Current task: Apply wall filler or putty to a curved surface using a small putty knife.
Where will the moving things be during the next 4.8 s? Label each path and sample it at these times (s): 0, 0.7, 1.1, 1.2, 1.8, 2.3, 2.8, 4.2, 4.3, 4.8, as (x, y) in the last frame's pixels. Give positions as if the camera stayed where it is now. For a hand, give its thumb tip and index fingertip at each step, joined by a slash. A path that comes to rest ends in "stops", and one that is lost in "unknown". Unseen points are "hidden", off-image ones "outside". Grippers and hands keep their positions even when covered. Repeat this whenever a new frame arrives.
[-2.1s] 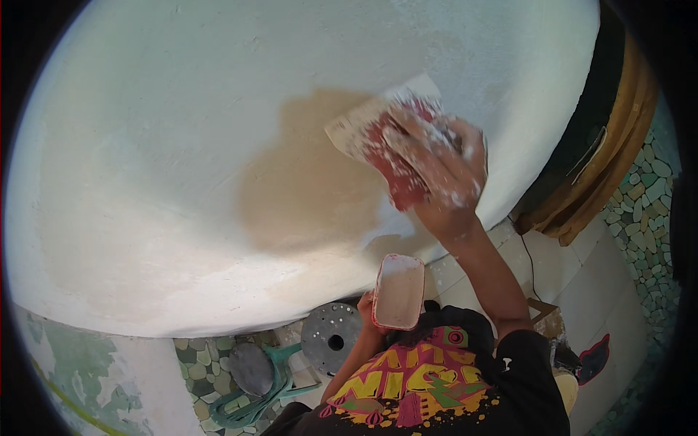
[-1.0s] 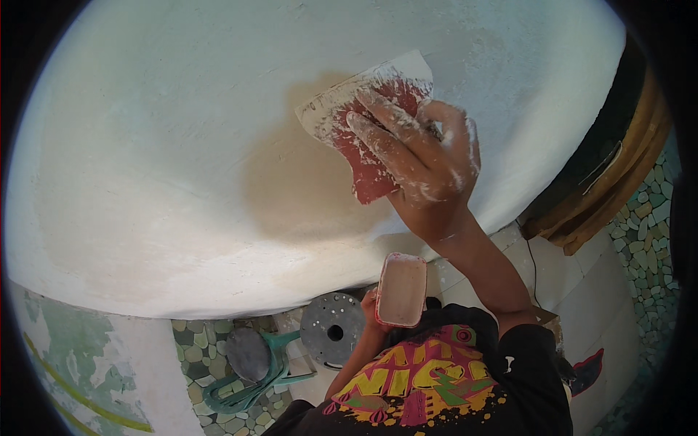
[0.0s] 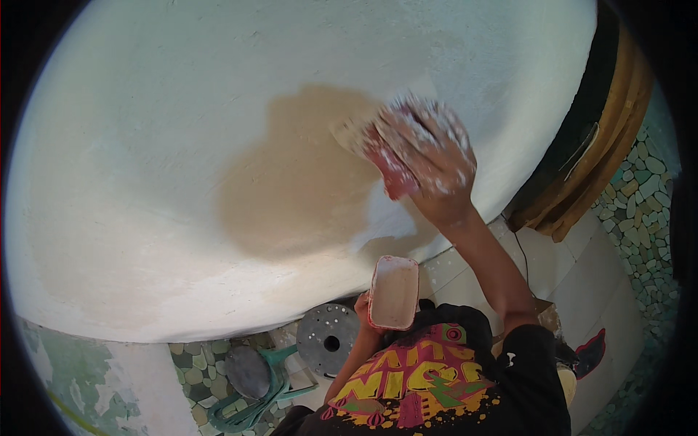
red putty scraper: (387, 140) (405, 165) (391, 181) (376, 173) (385, 159) (418, 178) (398, 164) (429, 296) (419, 301) (400, 288)
left hand: (368, 292)/(387, 281) (362, 295)/(386, 277) (365, 298)/(385, 281) (365, 298)/(386, 281) (370, 297)/(390, 284) (372, 297)/(391, 285) (371, 302)/(390, 290) (363, 280)/(391, 267) (360, 282)/(388, 267) (367, 280)/(390, 257)
right hand: (398, 158)/(385, 129) (409, 189)/(402, 165) (397, 199)/(381, 181) (389, 193)/(372, 174) (394, 181)/(381, 162) (415, 193)/(414, 166) (408, 173)/(392, 159) (429, 301)/(434, 285) (420, 306)/(423, 289) (400, 298)/(403, 280)

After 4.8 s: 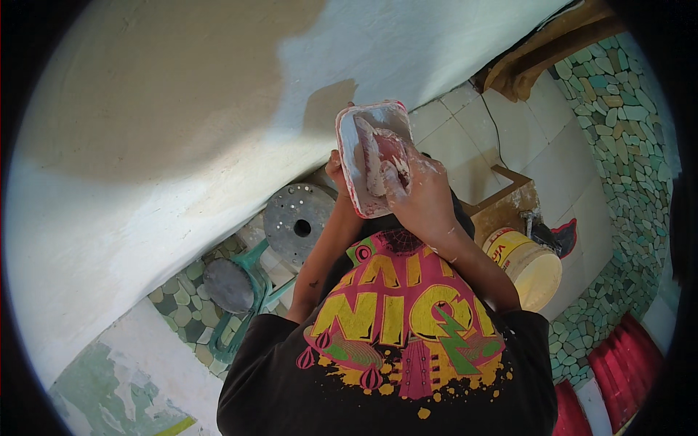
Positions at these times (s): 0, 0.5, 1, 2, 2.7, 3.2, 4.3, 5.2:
red putty scraper: (384, 155) (400, 133) (442, 114) outside outside outside outside outside
rectangular red putty tub: (371, 159) (385, 135) (413, 130) (379, 135) (382, 142) (380, 140) (377, 138) hidden
left hand: (334, 151)/(357, 119) (357, 130)/(373, 97) (366, 129)/(389, 99) (339, 135)/(365, 111) (342, 137)/(362, 123) (335, 134)/(355, 120) (339, 132)/(360, 118) unknown
right hand: (386, 168)/(386, 144) (407, 146)/(401, 118) (448, 123)/(442, 107) (470, 22)/outside outside outside outside (435, 23)/outside

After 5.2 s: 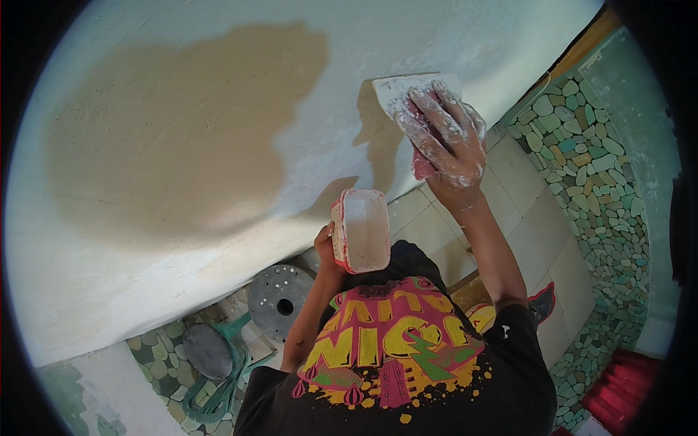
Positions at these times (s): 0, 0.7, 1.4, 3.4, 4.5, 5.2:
red putty scraper: (418, 114) (401, 87) (377, 131) (389, 145) (420, 113) (410, 111)
right hand: (414, 143)/(402, 119) (407, 124)/(387, 100) (385, 153)/(363, 127) (400, 160)/(382, 134) (426, 148)/(408, 108) (422, 144)/(403, 104)

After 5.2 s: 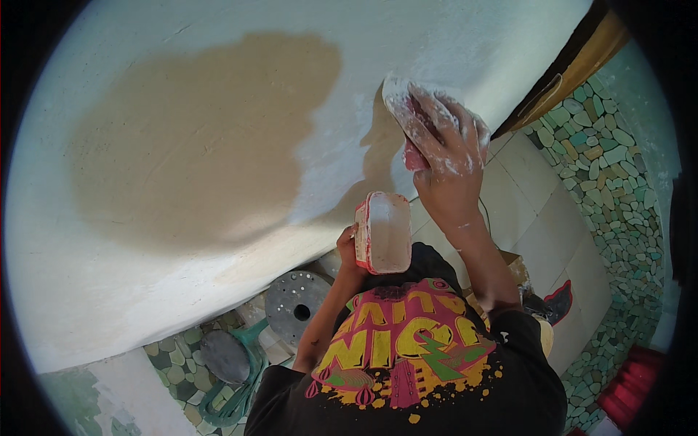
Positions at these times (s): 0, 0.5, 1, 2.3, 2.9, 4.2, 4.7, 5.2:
red putty scraper: (413, 116) (423, 117) (419, 108) (414, 104) (429, 92) (397, 110) (398, 104) (391, 112)
right hand: (427, 148)/(405, 109) (426, 148)/(412, 111) (426, 145)/(422, 112) (428, 130)/(420, 95) (435, 134)/(421, 87) (395, 150)/(399, 91) (404, 142)/(403, 88) (408, 147)/(393, 100)

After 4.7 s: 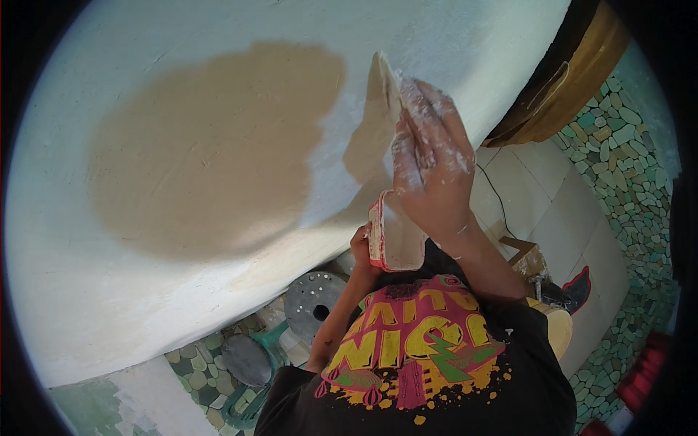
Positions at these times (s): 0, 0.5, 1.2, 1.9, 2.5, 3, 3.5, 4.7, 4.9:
red putty scraper: (393, 100) (386, 109) (406, 119) (384, 136) (371, 106) (453, 81) (408, 131) (431, 123) (399, 118)
right hand: (403, 138)/(395, 84) (408, 143)/(387, 97) (400, 162)/(379, 128) (402, 168)/(369, 136) (386, 156)/(354, 117) (448, 119)/(432, 76) (427, 147)/(416, 121) (425, 147)/(415, 110) (409, 149)/(398, 108)

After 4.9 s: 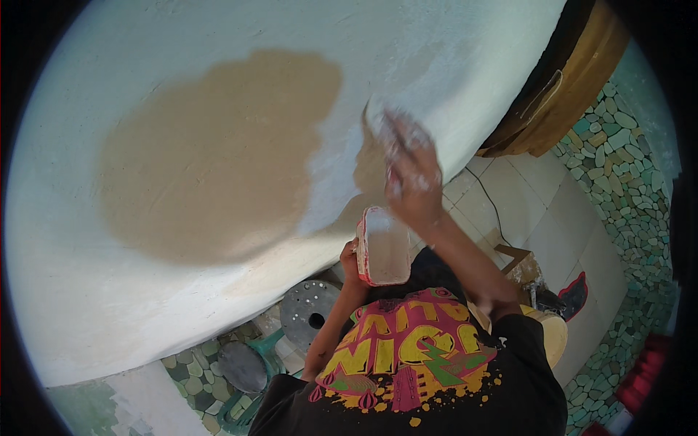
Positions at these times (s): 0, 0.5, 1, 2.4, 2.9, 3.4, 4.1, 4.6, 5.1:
red putty scraper: (385, 133) (389, 131) (418, 74) (410, 82) (448, 175) (455, 177) (454, 199) (444, 211) (473, 185)
rectangular red putty tub: (384, 246) (382, 245) (385, 243) (381, 250) (388, 254) (388, 258) (411, 240) (418, 235) (411, 237)
left hand: (355, 240)/(374, 230) (349, 241)/(370, 230) (352, 240)/(369, 229) (351, 245)/(368, 234) (357, 247)/(380, 228) (355, 258)/(376, 233) (377, 238)/(392, 215) (384, 237)/(398, 213) (388, 226)/(402, 203)
right hand: (396, 164)/(384, 124) (396, 153)/(384, 117) (412, 103)/(410, 59) (410, 97)/(415, 57) (455, 173)/(452, 160) (464, 184)/(463, 165) (465, 198)/(456, 176) (454, 213)/(444, 191) (491, 192)/(484, 174)

